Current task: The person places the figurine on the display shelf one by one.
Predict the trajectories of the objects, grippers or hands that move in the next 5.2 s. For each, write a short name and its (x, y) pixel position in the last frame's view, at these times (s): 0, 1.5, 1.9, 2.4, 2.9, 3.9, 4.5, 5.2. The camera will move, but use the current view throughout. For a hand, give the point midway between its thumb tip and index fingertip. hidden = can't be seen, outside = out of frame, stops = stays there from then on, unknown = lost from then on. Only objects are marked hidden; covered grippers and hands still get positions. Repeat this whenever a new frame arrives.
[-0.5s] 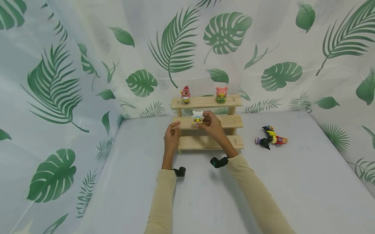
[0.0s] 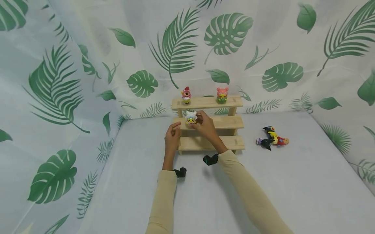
right hand: (197, 120) (195, 119) (195, 119) (195, 119) (195, 119) (195, 119) (211, 123) (289, 144)

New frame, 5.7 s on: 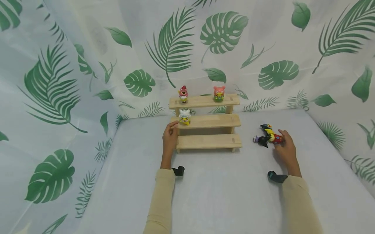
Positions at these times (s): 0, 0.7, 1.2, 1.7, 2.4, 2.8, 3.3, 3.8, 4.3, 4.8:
green alien figurine in red outfit: (277, 139) (277, 140) (275, 145) (276, 146) (277, 132) (266, 123) (246, 117) (226, 113) (221, 115) (221, 114)
right hand: (284, 137) (282, 141) (283, 147) (281, 148) (284, 128) (270, 122) (248, 116) (231, 114) (226, 115) (225, 115)

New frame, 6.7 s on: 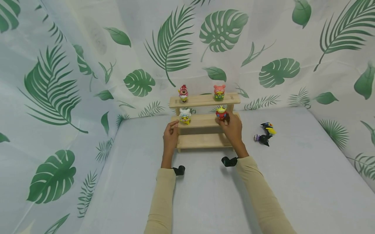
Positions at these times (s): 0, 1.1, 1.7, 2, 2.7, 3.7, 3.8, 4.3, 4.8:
yellow figurine with black and blue hood: (269, 128) (269, 128) (269, 128) (269, 128) (268, 128) (272, 131) (274, 130) (288, 128) (290, 123)
right hand: (226, 115) (226, 116) (240, 115) (281, 121) (277, 132) (280, 132) (281, 132) (293, 128) (298, 124)

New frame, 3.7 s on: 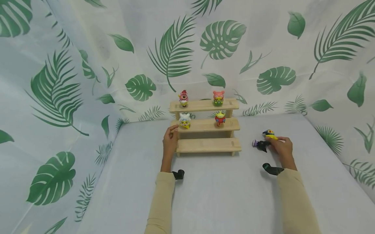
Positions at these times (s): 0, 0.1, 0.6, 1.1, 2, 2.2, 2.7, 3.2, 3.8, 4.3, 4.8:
yellow figurine with black and blue hood: (270, 135) (272, 135) (285, 132) (286, 127) (254, 136) (246, 139) (226, 142) (208, 141) (194, 141) (189, 140) (187, 140)
right hand: (278, 137) (278, 137) (290, 133) (295, 129) (257, 137) (248, 140) (228, 144) (214, 144) (201, 144) (197, 142) (193, 143)

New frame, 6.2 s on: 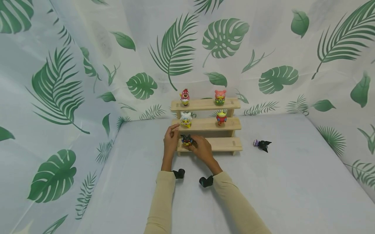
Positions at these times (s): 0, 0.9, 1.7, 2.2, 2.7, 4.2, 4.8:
right hand: (195, 143) (195, 143) (195, 142) (201, 144) (241, 140) (266, 144) (268, 143)

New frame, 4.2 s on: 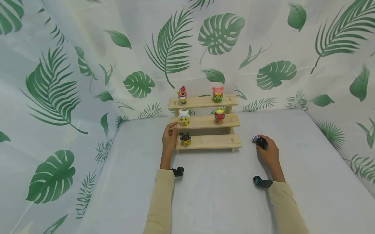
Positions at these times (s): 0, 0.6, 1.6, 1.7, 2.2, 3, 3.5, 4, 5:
black and purple Kuromi figurine: (260, 142) (263, 142) (266, 142) (264, 142) (258, 139) (247, 136) (234, 134) (220, 137) (219, 137)
right hand: (265, 141) (266, 140) (271, 138) (269, 137) (261, 137) (248, 136) (238, 135) (224, 136) (225, 137)

